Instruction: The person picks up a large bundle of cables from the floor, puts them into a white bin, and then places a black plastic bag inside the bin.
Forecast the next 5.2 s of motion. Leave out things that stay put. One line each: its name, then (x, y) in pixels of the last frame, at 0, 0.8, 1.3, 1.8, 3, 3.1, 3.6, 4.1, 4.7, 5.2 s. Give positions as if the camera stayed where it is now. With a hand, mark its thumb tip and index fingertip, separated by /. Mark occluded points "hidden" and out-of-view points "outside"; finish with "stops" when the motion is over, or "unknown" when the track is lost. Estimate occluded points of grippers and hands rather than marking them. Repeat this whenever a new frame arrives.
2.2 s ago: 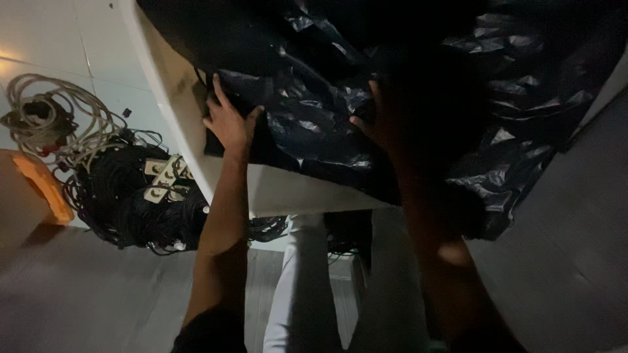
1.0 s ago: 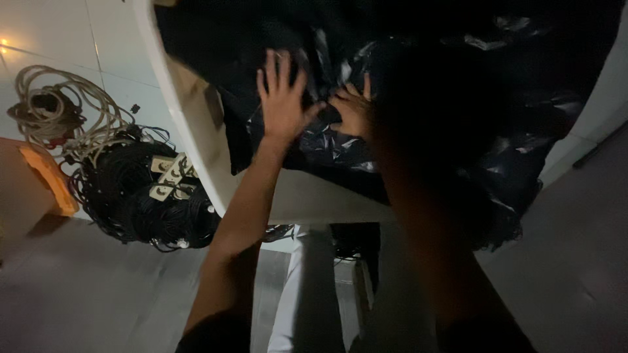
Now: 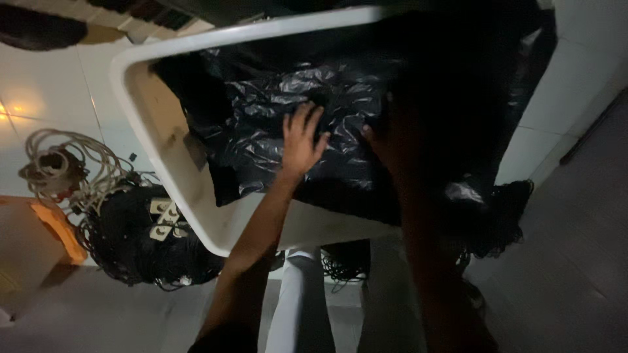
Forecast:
black plastic bag: (358, 123) (357, 129) (343, 126) (335, 124) (313, 116) (307, 116) (320, 134) (318, 118) (341, 122) (338, 122)
left hand: (327, 132)/(320, 105) (424, 130)/(445, 77) (430, 111)/(417, 71) (427, 82)/(414, 60) (431, 94)/(434, 59) (429, 112)/(431, 79) (297, 129)/(272, 99) (244, 125)/(205, 82) (255, 117)/(227, 95) (272, 166)/(232, 164)
right hand: (365, 126)/(395, 92) (387, 152)/(411, 119) (389, 153)/(424, 132) (413, 148)/(424, 138) (412, 151)/(411, 155) (415, 152)/(418, 157) (380, 139)/(421, 114) (301, 121)/(309, 68) (311, 108)/(328, 72) (382, 145)/(420, 128)

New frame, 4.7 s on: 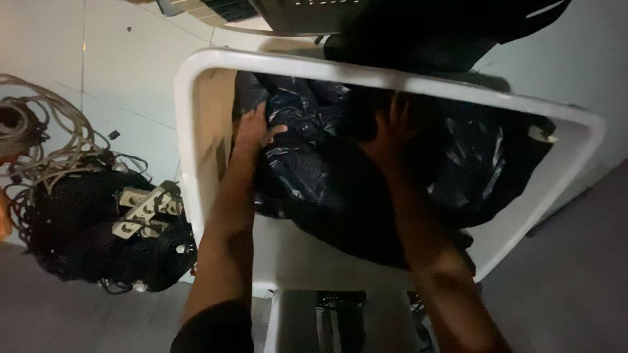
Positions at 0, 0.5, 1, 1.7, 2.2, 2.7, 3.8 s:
black plastic bag: (378, 162) (388, 173) (358, 155) (361, 161) (412, 187) (401, 188) (380, 167)
left hand: (287, 130)/(260, 98) (302, 192)/(257, 178) (295, 175)/(255, 180) (308, 199)/(279, 199) (431, 187)/(432, 169) (477, 168)/(502, 124) (332, 197)/(301, 174)
right hand: (351, 139)/(378, 109) (416, 197)/(455, 191) (407, 204)/(416, 209) (433, 219)/(433, 217) (438, 205)/(463, 201) (456, 176)/(457, 166) (421, 212)/(447, 213)

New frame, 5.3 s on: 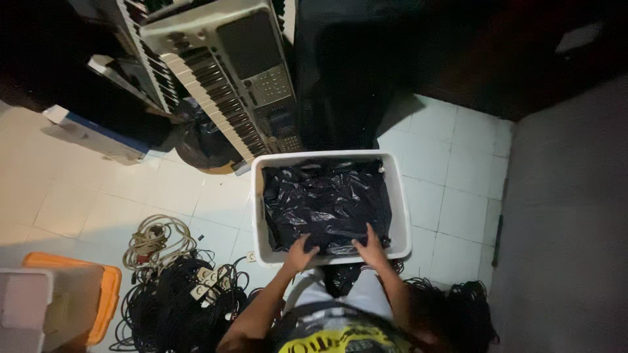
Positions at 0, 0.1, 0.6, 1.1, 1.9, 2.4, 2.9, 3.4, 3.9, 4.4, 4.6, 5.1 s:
left hand: (321, 247)/(310, 231) (322, 244)/(313, 232) (343, 232)/(337, 212) (368, 244)/(370, 222) (461, 287)/(468, 267) (550, 349)/(563, 333) outside/(590, 346) outside outside outside outside outside
right hand: (349, 237)/(368, 217) (351, 240)/(367, 217) (355, 227)/(372, 201) (381, 246)/(403, 225) (456, 293)/(483, 277) outside outside outside outside outside outside outside

